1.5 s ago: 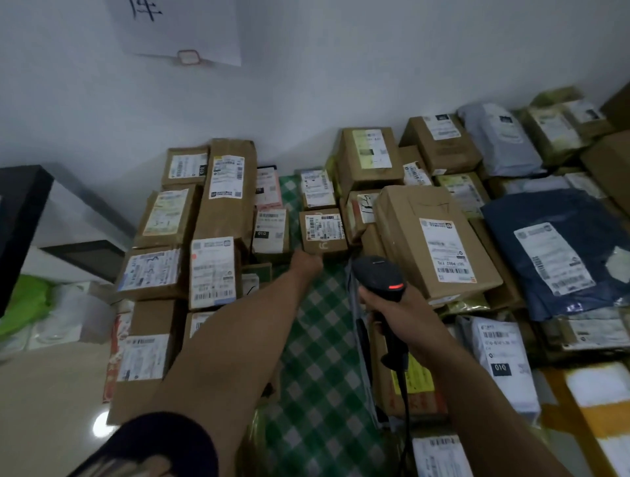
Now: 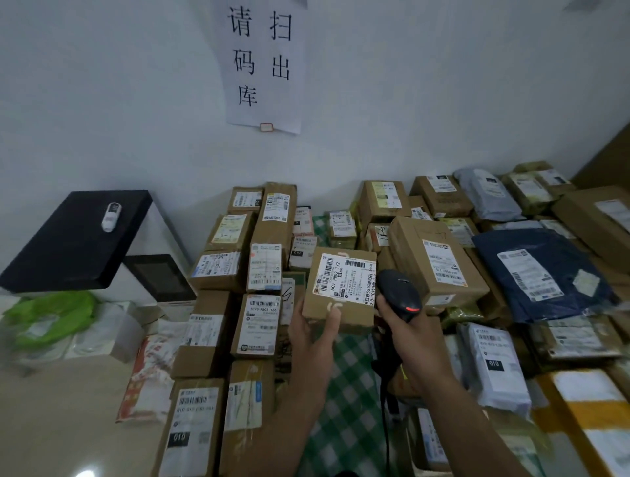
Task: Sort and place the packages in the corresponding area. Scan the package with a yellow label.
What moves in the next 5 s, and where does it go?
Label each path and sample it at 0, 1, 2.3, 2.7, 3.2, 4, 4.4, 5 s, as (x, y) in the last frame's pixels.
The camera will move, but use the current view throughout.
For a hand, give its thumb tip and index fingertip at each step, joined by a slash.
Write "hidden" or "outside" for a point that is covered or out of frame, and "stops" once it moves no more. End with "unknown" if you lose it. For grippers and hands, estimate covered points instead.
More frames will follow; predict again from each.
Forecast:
black handheld barcode scanner: (398, 297) (378, 304) (362, 214) (361, 214) (372, 212) (376, 217) (385, 219) (397, 274)
small brown box with printed side: (342, 288) (307, 262) (310, 207) (310, 202) (307, 207) stops
small box wrapped in yellowish tape: (342, 228) (342, 228) (342, 228) (342, 228) (342, 228) (341, 227) (338, 235) (349, 282)
left hand: (339, 302)/(314, 285) (305, 279)/(291, 243) (321, 207)/(300, 203) (323, 209)/(304, 205) (344, 224)/(341, 216) (341, 234)/(336, 231) (336, 247)/(330, 238) (341, 292)/(310, 260)
right hand: (381, 298)/(383, 290) (354, 309)/(355, 303) (345, 212)/(349, 210) (346, 213)/(350, 210) (357, 211)/(360, 209) (363, 215)/(364, 215) (364, 226)/(372, 217) (368, 291)/(374, 271)

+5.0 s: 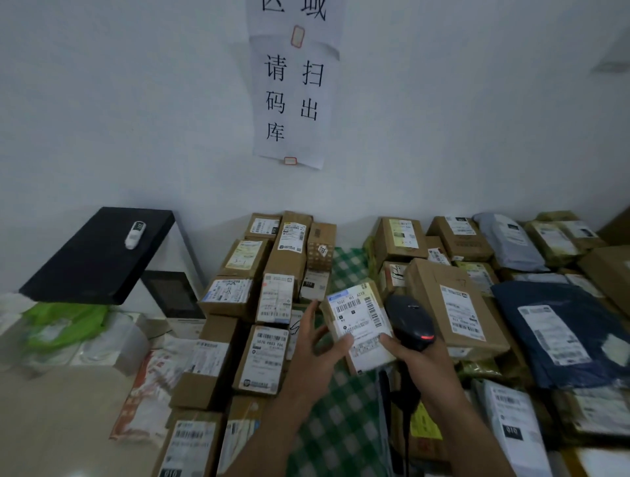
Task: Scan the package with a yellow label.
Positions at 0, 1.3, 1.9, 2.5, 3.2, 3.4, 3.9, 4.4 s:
black handheld barcode scanner: (411, 327) (383, 353) (393, 321) (384, 311) (421, 380) (461, 427) (550, 433) (562, 399)
small box wrapped in yellowish tape: (359, 327) (334, 323) (333, 267) (319, 267) (317, 275) stops
left hand: (351, 339)/(322, 301) (334, 342)/(309, 300) (340, 271)/(318, 243) (333, 270)/(310, 255) (376, 349)/(381, 355) (405, 377)/(402, 370) (477, 344)/(449, 325) (472, 331)/(444, 317)
right hand: (379, 341)/(386, 320) (362, 362)/(364, 350) (374, 327)/(377, 320) (367, 316)/(369, 309) (400, 380)/(399, 375) (435, 429)/(435, 428) (525, 433)/(520, 430) (546, 404)/(537, 397)

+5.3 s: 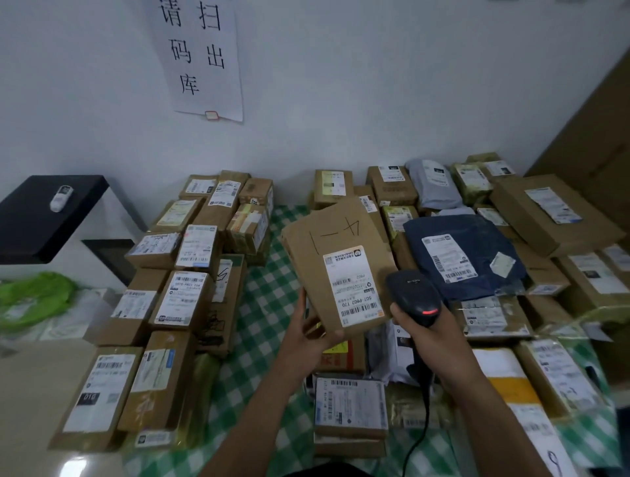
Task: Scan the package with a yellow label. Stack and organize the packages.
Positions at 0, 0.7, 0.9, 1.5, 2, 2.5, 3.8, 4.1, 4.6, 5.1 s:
black handheld barcode scanner: (414, 300) (357, 323) (353, 322) (348, 316) (325, 333) (321, 350) (333, 357) (365, 362) (387, 383) (348, 383)
large brown box marked 4-1: (340, 268) (292, 237) (289, 239) (274, 241) (238, 332) (241, 397) (213, 428) (191, 462) stops
small brown box with white label: (350, 405) (350, 405) (350, 405) (350, 405) (350, 405) (350, 405) (350, 405) (350, 405) (346, 408) (300, 374)
left hand: (349, 336)/(306, 285) (313, 297)/(259, 255) (308, 296)/(251, 256) (300, 299)/(246, 257) (242, 380)/(211, 330) (255, 425)/(236, 380) (262, 445)/(228, 389) (306, 400)/(297, 380) (322, 403)/(318, 382) (282, 382)/(264, 367)
right hand: (392, 308)/(401, 287) (336, 332)/(340, 315) (331, 331)/(337, 319) (330, 329)/(333, 313) (305, 342)/(310, 323) (301, 362)/(307, 344) (312, 367)/(320, 348) (343, 372)/(355, 353) (362, 386)/(375, 374) (328, 395)/(333, 384)

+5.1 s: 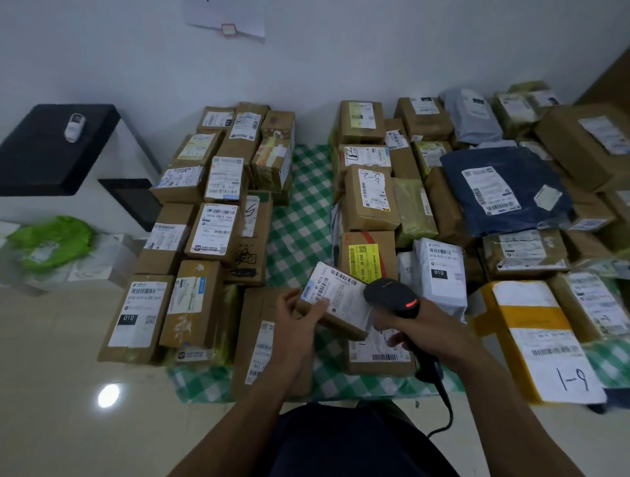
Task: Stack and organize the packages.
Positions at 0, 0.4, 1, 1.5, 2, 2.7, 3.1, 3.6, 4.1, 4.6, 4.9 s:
black handheld barcode scanner: (394, 302) (387, 275) (358, 261) (352, 257) (342, 273) (344, 281) (395, 286) (422, 301) (411, 292) (418, 289) (429, 294)
small brown box with white label: (338, 299) (317, 267) (301, 242) (300, 241) (278, 315) (252, 302) stops
brown box with yellow label and red tape: (367, 259) (367, 259) (367, 259) (367, 259) (367, 259) (367, 259) (367, 259) (371, 259) (360, 262) (393, 267) (403, 271)
left hand: (325, 303)/(305, 291) (313, 266)/(289, 242) (303, 245)/(275, 211) (298, 247)/(271, 214) (273, 296)/(242, 267) (281, 317)/(243, 281) (323, 299)/(312, 273) (364, 290)/(358, 277) (337, 289)/(327, 267) (372, 292)/(362, 279) (372, 284)/(360, 275)
right hand: (376, 312)/(377, 304) (369, 287)/(367, 269) (338, 277)/(337, 257) (335, 274)/(332, 255) (326, 289)/(325, 264) (329, 296)/(328, 274) (373, 292)/(376, 286) (401, 309)/(405, 305) (393, 300)/(396, 290) (398, 298)/(401, 283) (410, 302)/(414, 291)

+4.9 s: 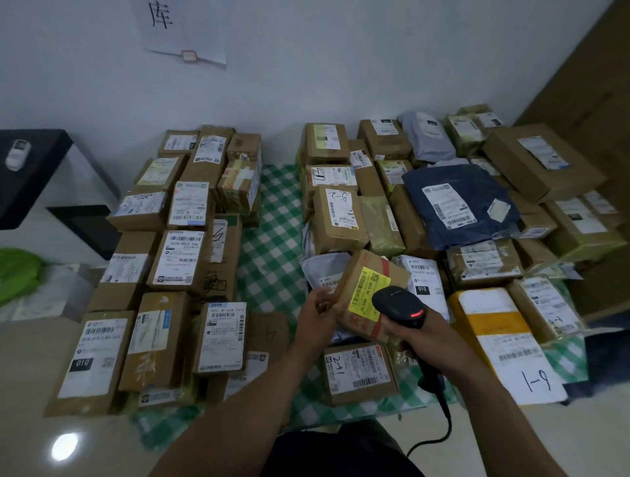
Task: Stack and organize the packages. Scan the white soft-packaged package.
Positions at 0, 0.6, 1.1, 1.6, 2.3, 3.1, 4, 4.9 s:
black handheld barcode scanner: (400, 311) (410, 304) (394, 254) (403, 193) (408, 182) (354, 230) (353, 232) (384, 248)
brown box with yellow label and red tape: (371, 294) (380, 275) (366, 205) (394, 133) (410, 126) (301, 242) (288, 240) (298, 256)
white soft mailer bag: (326, 277) (326, 277) (326, 277) (326, 277) (326, 277) (326, 277) (326, 277) (387, 241)
left hand: (345, 303)/(333, 295) (350, 293)/(341, 264) (325, 220)/(318, 203) (334, 162)/(325, 147) (329, 158)/(317, 145) (263, 264)/(253, 260) (306, 283)/(275, 257) (316, 296)/(317, 298)
right hand: (381, 321)/(385, 309) (390, 314)/(393, 298) (375, 270)/(380, 248) (385, 207)/(387, 184) (394, 201)/(397, 176) (343, 243)/(341, 230) (344, 244)/(342, 237) (373, 260)/(372, 256)

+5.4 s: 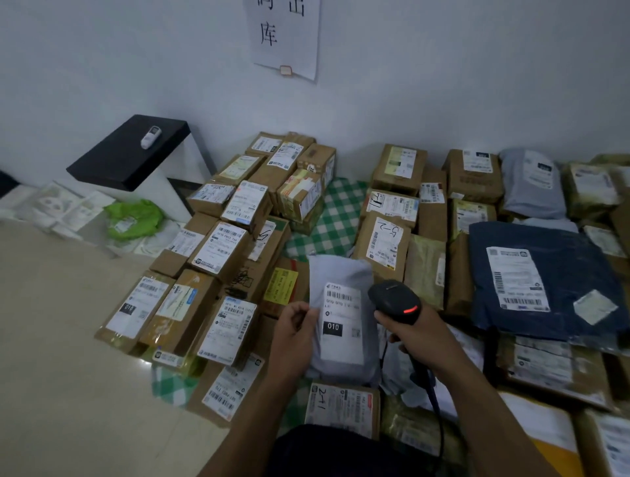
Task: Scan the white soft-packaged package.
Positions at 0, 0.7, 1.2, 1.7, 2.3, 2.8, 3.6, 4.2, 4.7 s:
black handheld barcode scanner: (397, 305) (430, 274) (400, 264) (381, 261) (383, 259) (381, 259) (384, 292) (378, 360) (385, 377)
white soft mailer bag: (343, 319) (368, 284) (342, 238) (325, 237) (310, 241) (300, 273) (290, 277) stops
flat brown box marked 2-11: (342, 411) (342, 411) (342, 411) (342, 411) (342, 411) (342, 411) (342, 411) (340, 419) (341, 445)
left hand: (316, 311)/(316, 313) (352, 289)/(347, 270) (340, 259)/(320, 232) (325, 256)/(304, 232) (304, 255)/(292, 237) (287, 269)/(282, 253) (322, 313)/(317, 294) (332, 433)/(318, 379) (327, 463)/(322, 408)
right hand: (375, 312)/(381, 303) (403, 288)/(420, 261) (379, 271)/(377, 272) (363, 271)/(360, 266) (364, 266)/(363, 264) (365, 267)/(363, 269) (370, 298)/(369, 290) (362, 371)/(361, 359) (368, 388)/(369, 381)

